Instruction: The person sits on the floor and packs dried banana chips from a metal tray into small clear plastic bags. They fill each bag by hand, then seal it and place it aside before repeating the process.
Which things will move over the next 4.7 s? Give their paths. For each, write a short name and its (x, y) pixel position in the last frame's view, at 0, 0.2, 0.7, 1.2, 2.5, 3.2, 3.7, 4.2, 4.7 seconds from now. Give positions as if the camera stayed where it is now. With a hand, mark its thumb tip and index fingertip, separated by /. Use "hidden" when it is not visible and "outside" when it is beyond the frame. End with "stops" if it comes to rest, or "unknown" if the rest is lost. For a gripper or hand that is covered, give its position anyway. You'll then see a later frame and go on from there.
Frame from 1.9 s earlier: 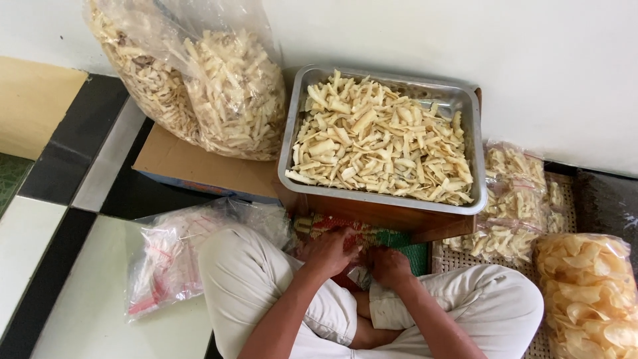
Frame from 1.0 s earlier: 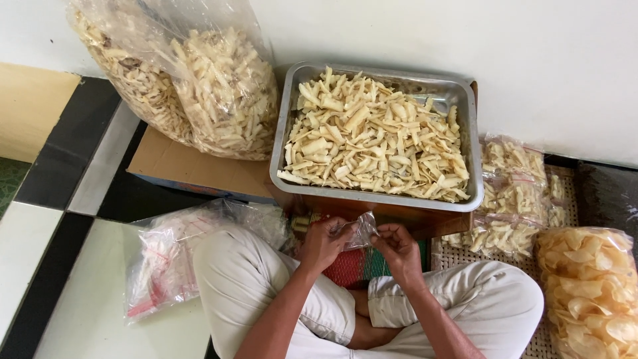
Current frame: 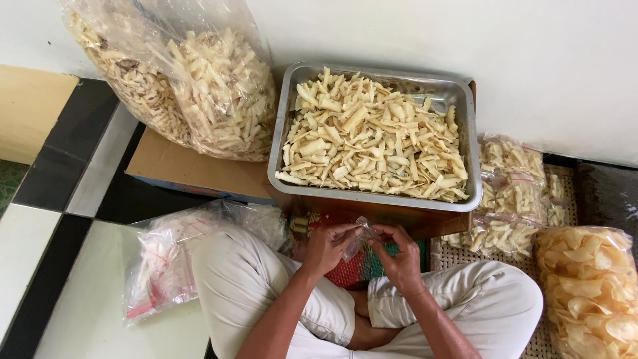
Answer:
small clear zip bag: (359, 238) (359, 239) (364, 237) (365, 240) (383, 252) (357, 252) stops
left hand: (357, 231)/(361, 228) (360, 232)/(364, 228) (362, 239)/(366, 232) (358, 237)/(365, 232) (370, 241)/(368, 237) (369, 260)/(370, 242) (356, 228)/(364, 228) (363, 238)/(364, 231) (360, 233)/(364, 229)
right hand: (372, 236)/(375, 225) (374, 236)/(374, 229) (375, 238)/(375, 238) (372, 239)/(371, 239) (382, 246)/(388, 234) (374, 255)/(371, 252) (375, 244)/(380, 249) (369, 250)/(371, 246) (375, 249)/(370, 247)

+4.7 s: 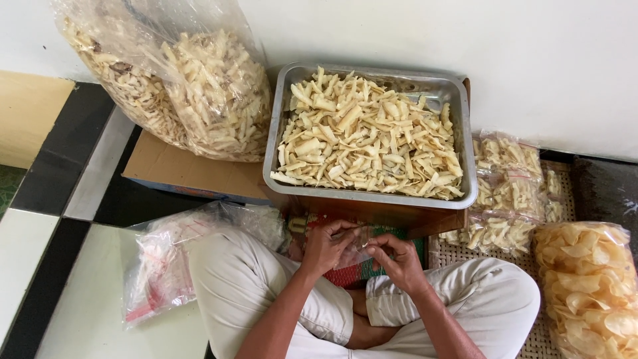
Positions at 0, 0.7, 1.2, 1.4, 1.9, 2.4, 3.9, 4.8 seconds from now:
small clear zip bag: (355, 247) (364, 250) (363, 243) (355, 233) (353, 173) (353, 134) (353, 138) (351, 141)
left hand: (357, 232)/(361, 228) (362, 237)/(363, 225) (367, 250)/(366, 229) (361, 245)/(362, 229) (381, 180)/(362, 162) (372, 146)/(355, 127) (374, 151)/(357, 133) (373, 152)/(357, 133)
right hand: (373, 248)/(367, 246) (382, 244)/(375, 241) (364, 251)/(361, 232) (360, 247)/(356, 224) (387, 170)/(381, 159) (374, 155)/(377, 152) (382, 149)/(392, 123) (392, 135)/(389, 132)

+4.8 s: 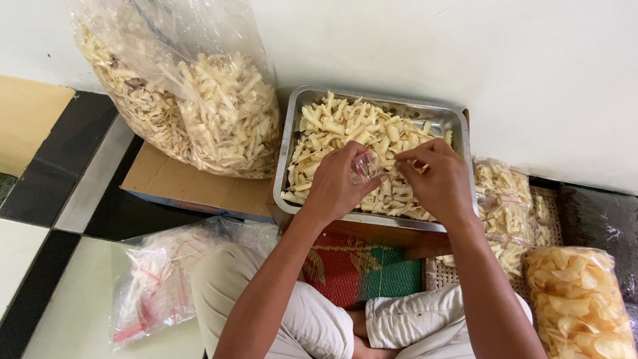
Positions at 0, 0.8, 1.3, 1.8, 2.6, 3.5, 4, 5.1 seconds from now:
curled banana chip: hidden hidden hidden (409, 149) (386, 156) hidden hidden hidden
right hand: (401, 163)/(399, 160) (396, 148)/(397, 145) (392, 164)/(386, 150) (406, 156)/(412, 144) (388, 150)/(397, 141) (397, 164)/(396, 155) (401, 161)/(398, 160) (372, 165)/(377, 165)

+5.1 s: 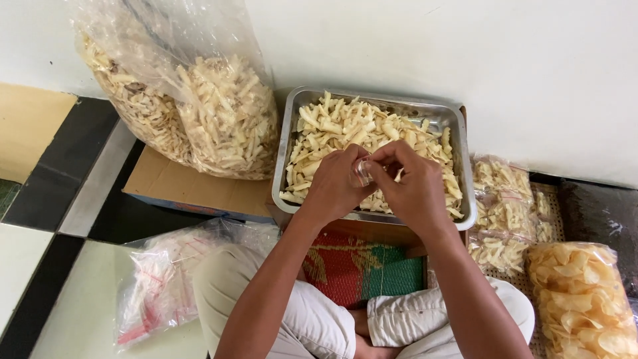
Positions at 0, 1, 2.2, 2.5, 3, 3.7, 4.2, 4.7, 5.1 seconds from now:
small clear zip bag: (362, 173) (375, 188) (367, 183) (367, 182) (367, 182) (372, 186) stops
left hand: (383, 187)/(370, 165) (388, 203)/(385, 168) (385, 193)/(376, 182) (386, 191)/(376, 182) (389, 193)/(378, 183) (387, 200)/(385, 182) (384, 200)/(385, 179) (385, 204)/(380, 182) (385, 205)/(381, 182)
right hand: (369, 163)/(373, 162) (402, 170)/(390, 176) (427, 169)/(429, 159) (430, 164)/(429, 158) (417, 164)/(421, 152) (389, 171)/(386, 171) (391, 168)/(380, 165) (398, 170)/(390, 171) (384, 176)/(376, 177)

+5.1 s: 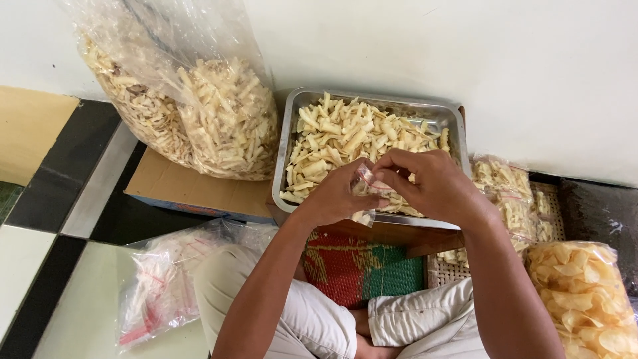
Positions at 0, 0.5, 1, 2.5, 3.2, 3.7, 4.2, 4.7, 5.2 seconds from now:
small clear zip bag: (369, 188) (374, 176) (374, 176) (383, 176) (384, 178) (383, 179) (380, 180) (382, 179) (377, 174)
left hand: (383, 205)/(380, 182) (380, 205)/(367, 156) (374, 193)/(379, 163) (371, 195)/(374, 181) (378, 197)/(382, 172) (376, 199)/(378, 168) (379, 198)/(372, 161) (382, 196)/(384, 164) (369, 191)/(371, 166)
right hand: (382, 175)/(375, 177) (393, 163)/(387, 162) (389, 160)/(384, 162) (424, 152)/(429, 138) (408, 159)/(404, 153) (406, 162)/(403, 159) (398, 175)/(397, 174) (406, 161)/(401, 162) (416, 181)/(416, 175)

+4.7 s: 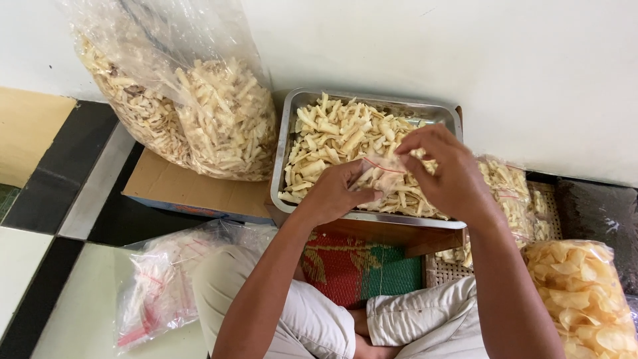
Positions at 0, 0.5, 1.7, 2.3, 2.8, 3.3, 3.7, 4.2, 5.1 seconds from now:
flat banana chip: hidden hidden (408, 154) (379, 169) hidden hidden hidden hidden hidden
left hand: (381, 195)/(383, 163) (368, 190)/(370, 165) (374, 196)/(374, 167) (375, 203)/(381, 180) (375, 202)/(382, 179) (368, 194)/(375, 172) (371, 194)/(374, 172) (370, 197)/(377, 179) (379, 197)/(387, 174)
right hand: (405, 160)/(399, 161) (415, 180)/(414, 174) (422, 147)/(428, 133) (385, 165)/(389, 155) (380, 173)/(382, 170) (407, 155)/(407, 157) (402, 182)/(403, 172) (418, 146)/(424, 131) (383, 178)/(375, 173)

